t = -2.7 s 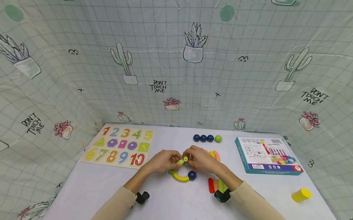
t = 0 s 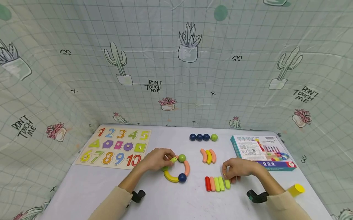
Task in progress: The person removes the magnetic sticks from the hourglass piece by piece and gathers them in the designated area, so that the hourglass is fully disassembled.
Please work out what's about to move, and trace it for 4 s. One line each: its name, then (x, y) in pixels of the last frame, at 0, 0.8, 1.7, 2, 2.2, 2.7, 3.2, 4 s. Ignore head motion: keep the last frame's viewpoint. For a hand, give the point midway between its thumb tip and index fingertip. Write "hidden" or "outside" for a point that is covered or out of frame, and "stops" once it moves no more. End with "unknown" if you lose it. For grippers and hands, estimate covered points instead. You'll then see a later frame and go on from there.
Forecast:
light green straight magnetic stick: (173, 160) (172, 160) (171, 162) (171, 161) (170, 162) (170, 163) (194, 169) (203, 182)
left hand: (176, 161) (176, 161) (170, 164) stops
right hand: (225, 176) (224, 178) (186, 161) (175, 159) (173, 161) (172, 162) (195, 166) (202, 177)

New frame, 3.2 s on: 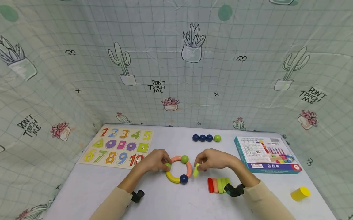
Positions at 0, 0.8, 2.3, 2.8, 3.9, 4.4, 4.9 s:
light green straight magnetic stick: (196, 170) (206, 183) stops
pink curved magnetic stick: (189, 169) (189, 169) (187, 172) (185, 172) (183, 164) (208, 146) (223, 156)
green magnetic ball: (185, 159) (185, 159) (177, 161) (175, 162) (171, 160) stops
pink curved magnetic stick: (176, 159) (176, 159) (166, 169) (163, 171) (161, 170) stops
green magnetic ball: (167, 166) (167, 166) (164, 176) (161, 178) stops
yellow curved magnetic stick: (172, 178) (172, 178) (173, 184) (171, 186) stops
left hand: (172, 166) (172, 166) (177, 160) (177, 162) (172, 161) stops
right hand: (197, 167) (205, 178) (183, 165) (181, 164) (184, 166) (206, 148) (220, 153)

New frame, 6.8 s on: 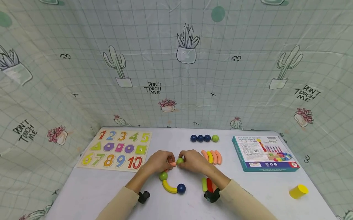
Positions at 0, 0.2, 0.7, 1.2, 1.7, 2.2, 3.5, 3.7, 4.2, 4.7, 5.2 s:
green magnetic ball: (180, 161) (183, 155) (186, 143) (187, 141) stops
pink curved magnetic stick: (171, 165) (170, 165) (170, 166) (170, 166) (170, 166) (170, 165) (178, 165) (179, 164) (180, 163) (194, 158) (200, 159)
green magnetic ball: (163, 176) (162, 177) (162, 177) (162, 177) (162, 177) (162, 177) (170, 167) stops
yellow curved magnetic stick: (169, 188) (168, 188) (168, 188) (168, 188) (168, 188) (168, 188) (166, 181) stops
dark blue magnetic ball: (181, 188) (180, 188) (180, 188) (180, 188) (180, 188) (180, 188) (173, 189) (169, 187) stops
right hand: (181, 160) (183, 154) (186, 143) (188, 139) (188, 138) (188, 136) (179, 165) (179, 164) (181, 162) (193, 154) (200, 153)

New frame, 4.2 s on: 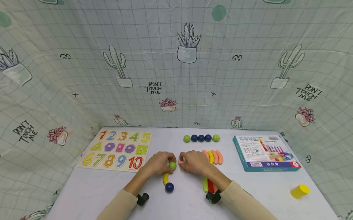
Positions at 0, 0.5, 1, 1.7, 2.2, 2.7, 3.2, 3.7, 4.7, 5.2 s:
pink curved magnetic stick: (181, 163) (195, 158) (201, 159) (202, 154) stops
green magnetic ball: (172, 165) (171, 166) (171, 165) (170, 161) (170, 161) (172, 146) (177, 139) stops
yellow curved magnetic stick: (165, 178) (165, 178) (165, 178) (174, 174) (176, 171) (179, 172) (180, 172) (182, 176) (190, 174) (188, 170)
dark blue magnetic ball: (169, 188) (169, 187) (170, 187) (185, 177) (186, 175) (188, 172) (190, 170) (187, 163) (182, 165) (180, 170)
left hand: (176, 167) (175, 167) (175, 167) (175, 161) (174, 161) (175, 146) (180, 138) stops
right hand: (181, 162) (193, 154) (201, 153) (181, 170) (180, 172) (183, 173) (186, 173) (186, 170) stops

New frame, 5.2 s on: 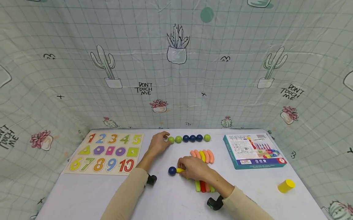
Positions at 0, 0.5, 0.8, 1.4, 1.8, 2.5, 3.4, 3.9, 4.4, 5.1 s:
yellow curved magnetic stick: (180, 170) (181, 171) (180, 170) (180, 171) (176, 170) (178, 170) (175, 161) (176, 160) (187, 156) (189, 158)
dark blue magnetic ball: (172, 171) (172, 170) (172, 171) (171, 172) (169, 169) (169, 169) (168, 169) (170, 172) (163, 156) (161, 142)
left hand: (172, 138) (172, 139) (172, 138) (170, 138) (173, 161) (172, 166) (172, 169) (174, 172) (168, 156) (164, 141)
right hand: (181, 170) (180, 170) (180, 170) (179, 171) (176, 170) (177, 170) (177, 163) (178, 161) (188, 155) (190, 154)

